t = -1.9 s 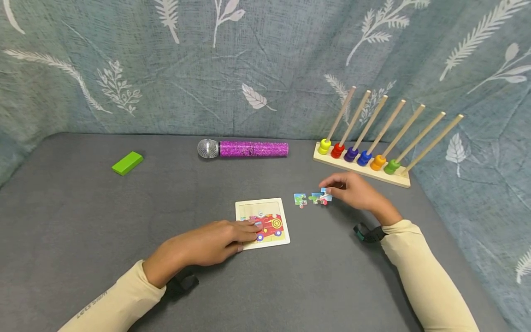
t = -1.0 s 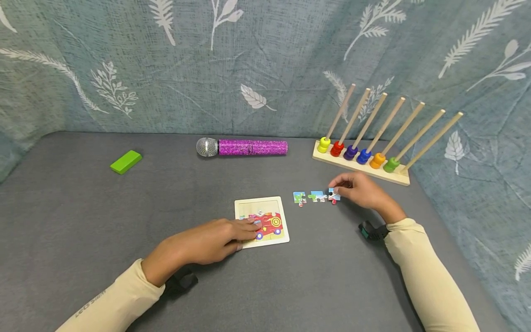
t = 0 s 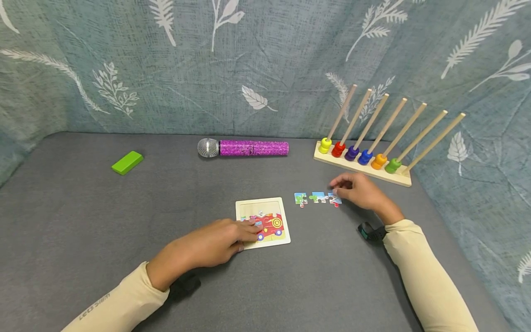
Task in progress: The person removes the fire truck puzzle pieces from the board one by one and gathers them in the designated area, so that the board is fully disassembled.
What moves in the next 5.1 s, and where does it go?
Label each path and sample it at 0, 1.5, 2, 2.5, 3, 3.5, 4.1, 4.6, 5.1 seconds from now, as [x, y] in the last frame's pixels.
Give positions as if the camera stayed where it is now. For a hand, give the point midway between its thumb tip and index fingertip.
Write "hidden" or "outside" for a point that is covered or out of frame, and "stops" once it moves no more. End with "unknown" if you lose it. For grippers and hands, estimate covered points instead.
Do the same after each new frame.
left hand: [244, 239] [238, 218] stops
right hand: [320, 188] [266, 208] [248, 216] [246, 216] [244, 217] [243, 217] [241, 217] [243, 220] [243, 215]

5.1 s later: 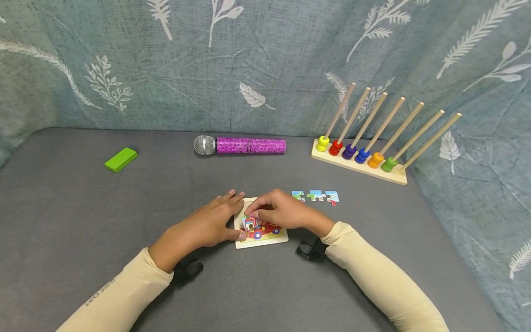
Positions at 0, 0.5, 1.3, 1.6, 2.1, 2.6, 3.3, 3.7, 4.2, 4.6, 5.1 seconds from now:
truck windshield puzzle piece: [251, 223] [258, 222] [282, 212] [289, 212] [298, 213] [303, 217] stops
right hand: [241, 214] [250, 215] [272, 207] [279, 206] [288, 206] [294, 210] [293, 209] [292, 209] [293, 206] [289, 205] [272, 209]

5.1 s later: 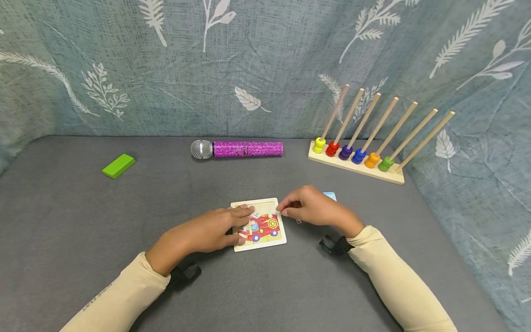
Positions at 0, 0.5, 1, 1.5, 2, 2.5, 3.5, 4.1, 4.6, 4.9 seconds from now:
red truck door puzzle piece: [258, 222] [258, 222] [258, 222] [258, 222] [258, 222] [258, 222] [257, 223] [256, 223] [263, 215] [277, 212]
right hand: [270, 211] [259, 208] [255, 208] [252, 208] [250, 210] [249, 210] [246, 212] [243, 220] [252, 209] [264, 202]

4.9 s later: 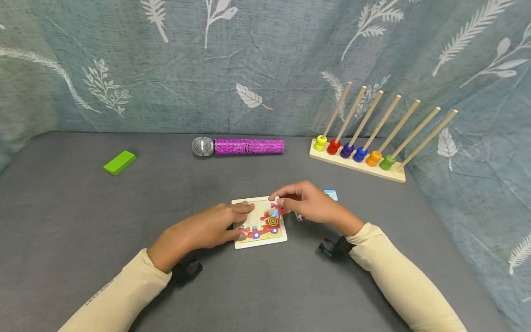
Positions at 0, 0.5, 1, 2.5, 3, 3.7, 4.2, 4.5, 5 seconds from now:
red truck door puzzle piece: [278, 209] [296, 204] [307, 201] [320, 211] [320, 212] [319, 218] stops
right hand: [265, 200] [283, 194] [294, 192] [307, 202] [307, 202] [296, 200] [281, 209] [271, 209] [260, 206]

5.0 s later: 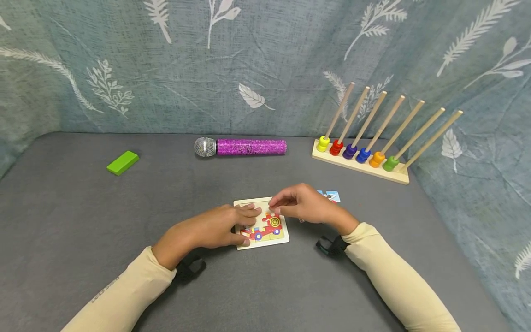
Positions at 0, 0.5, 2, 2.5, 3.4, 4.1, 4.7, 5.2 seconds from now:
yellow hose reel puzzle piece: [275, 219] [275, 219] [273, 219] [276, 216] [298, 209] [316, 210] [329, 212] [336, 212]
right hand: [262, 207] [260, 210] [261, 217] [265, 213] [285, 205] [303, 205] [315, 205] [321, 207]

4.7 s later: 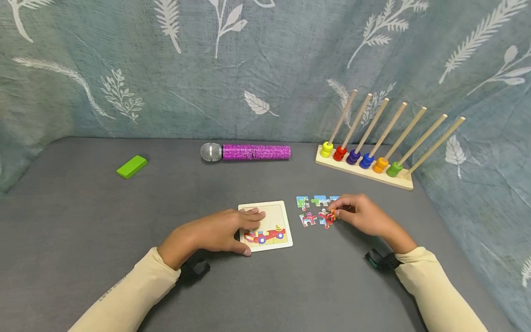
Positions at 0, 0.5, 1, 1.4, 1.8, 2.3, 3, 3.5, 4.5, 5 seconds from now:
right hand: [319, 209] [324, 212] [327, 211] [325, 211] [325, 209] [326, 207] [313, 207] [299, 210] [273, 210] [265, 216]

